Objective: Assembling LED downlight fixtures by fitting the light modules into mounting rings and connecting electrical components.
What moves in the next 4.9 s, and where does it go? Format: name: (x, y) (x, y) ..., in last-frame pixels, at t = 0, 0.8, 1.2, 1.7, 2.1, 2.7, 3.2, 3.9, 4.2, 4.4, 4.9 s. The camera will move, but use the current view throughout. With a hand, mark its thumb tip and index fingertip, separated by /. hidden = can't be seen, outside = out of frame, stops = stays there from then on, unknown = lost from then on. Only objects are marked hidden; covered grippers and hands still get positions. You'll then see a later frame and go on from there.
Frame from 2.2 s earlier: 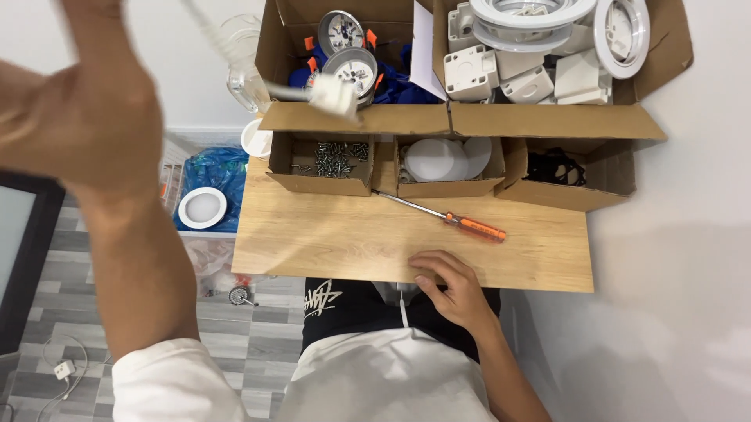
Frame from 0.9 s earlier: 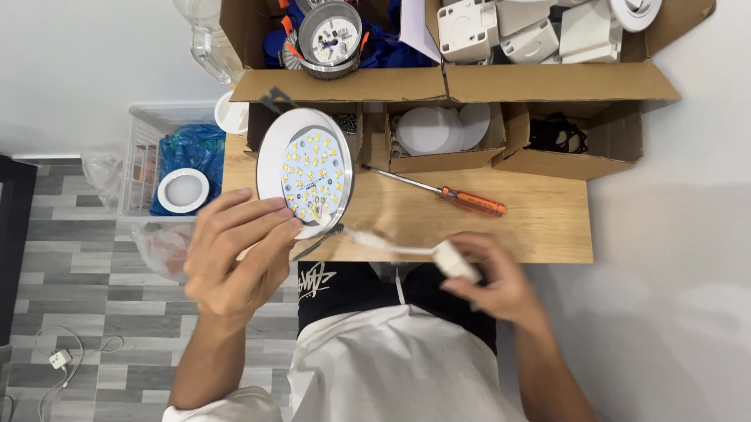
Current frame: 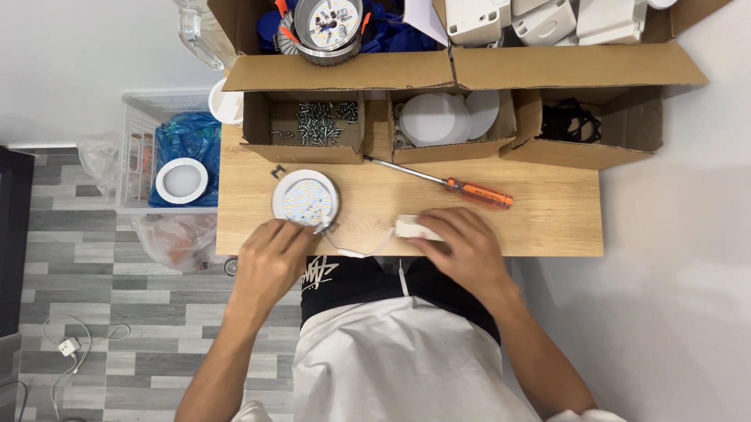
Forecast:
LED light module with wired driver: (305, 202) (274, 190) stops
large white mounting ring: outside outside outside outside (509, 36) (459, 198) (413, 209) (401, 213) (418, 217) stops
orange-handled screwdriver: (446, 183) (446, 183) (446, 183) (446, 183) (446, 183) (446, 183) (446, 183) (496, 182) (528, 182) stops
left hand: (301, 232)/(313, 235) (333, 263)/(333, 256) (423, 318)/(430, 315) (429, 323)/(435, 321) (410, 282)/(414, 273) (344, 243)/(380, 238) (386, 256)/(393, 245) (391, 252)/(393, 247) (409, 240)/(409, 226) (457, 162)/(474, 152) (451, 128)/(462, 112)
right hand: (415, 236)/(417, 221) (460, 161)/(471, 137) outside outside unknown

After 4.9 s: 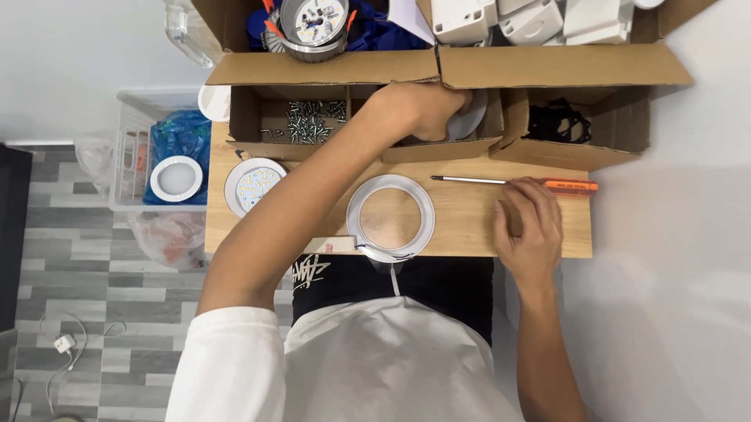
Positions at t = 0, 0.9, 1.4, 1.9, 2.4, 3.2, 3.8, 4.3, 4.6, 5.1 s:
LED light module with wired driver: (253, 186) (253, 186) (253, 186) (253, 186) (253, 186) (253, 186) (253, 186) (253, 186) (255, 189) (260, 245)
large white diffuser disc: hidden hidden (478, 127) (388, 205) (412, 210) (418, 210) (416, 210) (402, 210) stops
left hand: (438, 128)/(449, 112) (451, 110)/(470, 104) (410, 119)/(479, 108) (364, 192)/(370, 174) (390, 197)/(406, 186) (407, 248)/(410, 193) (410, 233)/(414, 204) (280, 221)/(260, 211) (270, 221)/(265, 224) (242, 280)/(241, 286)
right hand: (498, 201)/(505, 189) (500, 203)/(504, 195) (498, 204)/(500, 195) (421, 252)/(419, 242) (443, 251)/(445, 240) (444, 249)/(442, 239) (443, 250)/(441, 240) (444, 250)/(444, 241) (440, 248)/(440, 240) (396, 255)/(394, 247)

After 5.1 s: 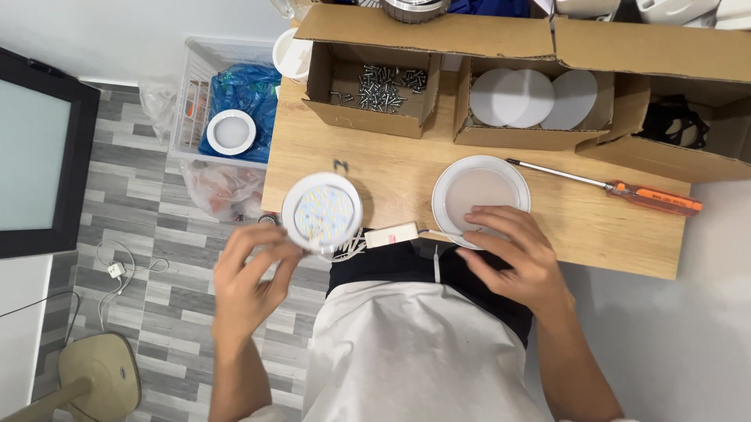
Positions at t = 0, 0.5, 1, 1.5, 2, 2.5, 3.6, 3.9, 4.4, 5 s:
LED light module with wired driver: (323, 213) (376, 384) (493, 384) (498, 233) (489, 202) (482, 202) (481, 201) (481, 202) (483, 201) (495, 211)
left hand: (300, 245)/(300, 252) (293, 409)/(295, 409) (422, 396)/(427, 366) (467, 255)/(464, 212) (458, 204)/(460, 173) (455, 200)/(455, 174) (455, 198)/(455, 179) (455, 198)/(456, 179) (458, 199)/(449, 183) (498, 245)/(517, 186)
right hand: (461, 244)/(462, 237) (441, 396)/(438, 396) (543, 410)/(547, 378) (520, 238)/(546, 222) (514, 202)/(531, 193) (507, 198)/(525, 203) (504, 196)/(521, 201) (506, 196)/(522, 202) (505, 198)/(524, 202) (506, 207)/(545, 200)

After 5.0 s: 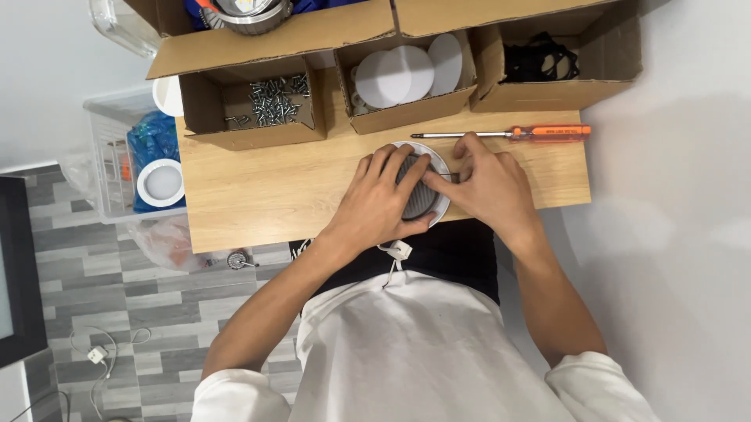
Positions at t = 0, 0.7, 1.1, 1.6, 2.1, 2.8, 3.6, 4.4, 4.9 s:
LED light module with wired driver: (415, 188) (420, 234) (414, 240) (399, 244) (394, 280) (407, 280) (412, 245) (407, 221) (397, 233)
large white mounting ring: (413, 185) (451, 232) (437, 239) (415, 241) (409, 282) (421, 280) (423, 243) (411, 221) (405, 234)
left hand: (431, 217)/(427, 157) (447, 270)/(432, 187) (420, 261)/(421, 193) (402, 272)/(407, 204) (392, 309)/(395, 250) (411, 332)/(406, 249) (442, 292)/(428, 211) (411, 271)/(395, 202) (417, 305)/(376, 210)
right hand: (420, 181)/(458, 163) (415, 310)/(465, 171) (417, 318)/(452, 183) (408, 306)/(424, 187) (433, 243)/(404, 211) (450, 236)/(409, 199) (466, 253)/(427, 176) (478, 176)/(395, 155) (464, 238)/(402, 162)

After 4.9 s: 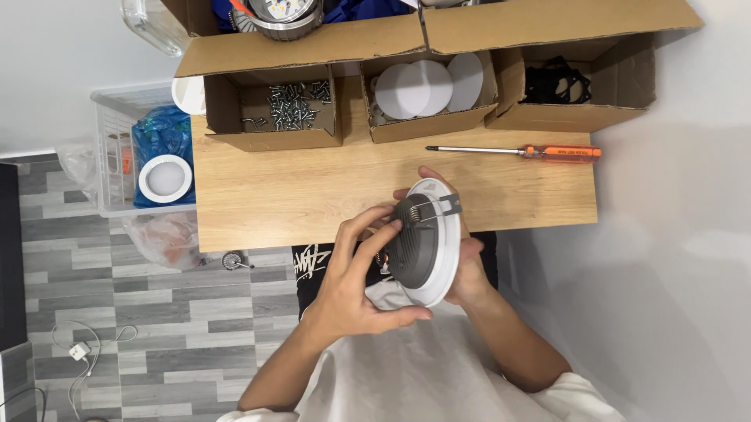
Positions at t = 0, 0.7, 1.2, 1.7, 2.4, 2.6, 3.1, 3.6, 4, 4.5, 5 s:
LED light module with wired driver: (417, 241) (365, 236) (316, 225) (297, 254) (303, 316) (235, 299) (144, 152) (145, 129) (162, 145) (165, 139) (152, 135)
large white mounting ring: (432, 243) (365, 234) (313, 224) (295, 253) (294, 323) (222, 307) (144, 151) (143, 128) (162, 144) (164, 139) (152, 136)
large white diffuser disc: hidden (365, 233) (308, 224) (292, 254) (289, 326) (216, 311) (144, 151) (143, 128) (162, 144) (164, 139) (152, 136)
left hand: (433, 315)/(398, 218) (321, 233)/(343, 209) (271, 227)/(305, 200) (215, 250)/(251, 215) (244, 272)/(312, 257) (166, 279)/(205, 258) (114, 171)/(124, 158) (109, 139)/(130, 136) (138, 161)/(142, 159) (142, 141)/(129, 150) (126, 173)/(126, 168)
right hand: (487, 249)/(421, 171) (428, 276)/(413, 227) (367, 299)/(357, 291) (394, 283)/(396, 237) (299, 298)/(280, 248) (303, 275)/(281, 226) (321, 245)/(306, 206) (319, 234)/(312, 207) (325, 234)/(320, 211) (313, 228)/(313, 207) (306, 228)/(301, 207)

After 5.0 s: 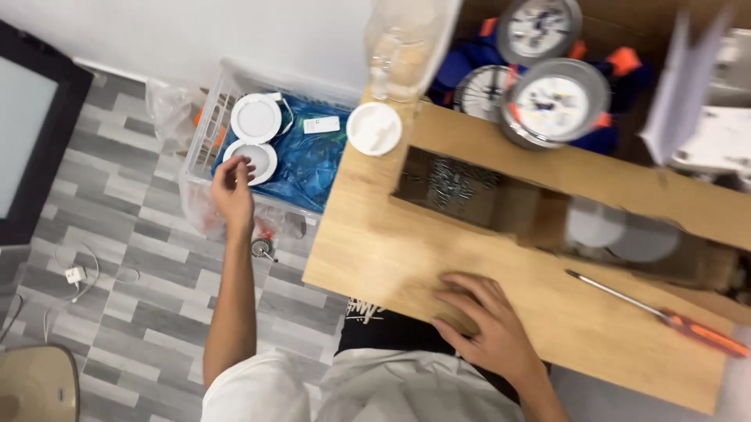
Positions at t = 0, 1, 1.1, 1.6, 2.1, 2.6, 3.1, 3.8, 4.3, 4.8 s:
small white mounting ring: hidden outside outside outside (424, 313) (496, 320) (528, 319) (535, 317) stops
small white diffuser disc: (600, 223) (600, 223) (600, 223) (600, 223) (600, 223) (600, 223) (624, 256) (668, 315) (531, 326) (531, 307)
left hand: (240, 163)/(242, 158) outside outside outside (408, 268)/(425, 269) (462, 289)/(491, 283) (529, 340)/(509, 290) (515, 320)/(514, 294) (537, 360)/(542, 325) (526, 336)/(529, 306)
right hand: (434, 320)/(436, 296) (456, 347)/(463, 330) (456, 348)/(456, 325) (458, 347)/(459, 326) (555, 351)/(553, 333) (597, 263)/(603, 225) (549, 237)/(577, 200) (743, 337)/outside (562, 323)/(560, 309) (594, 319)/(597, 303)

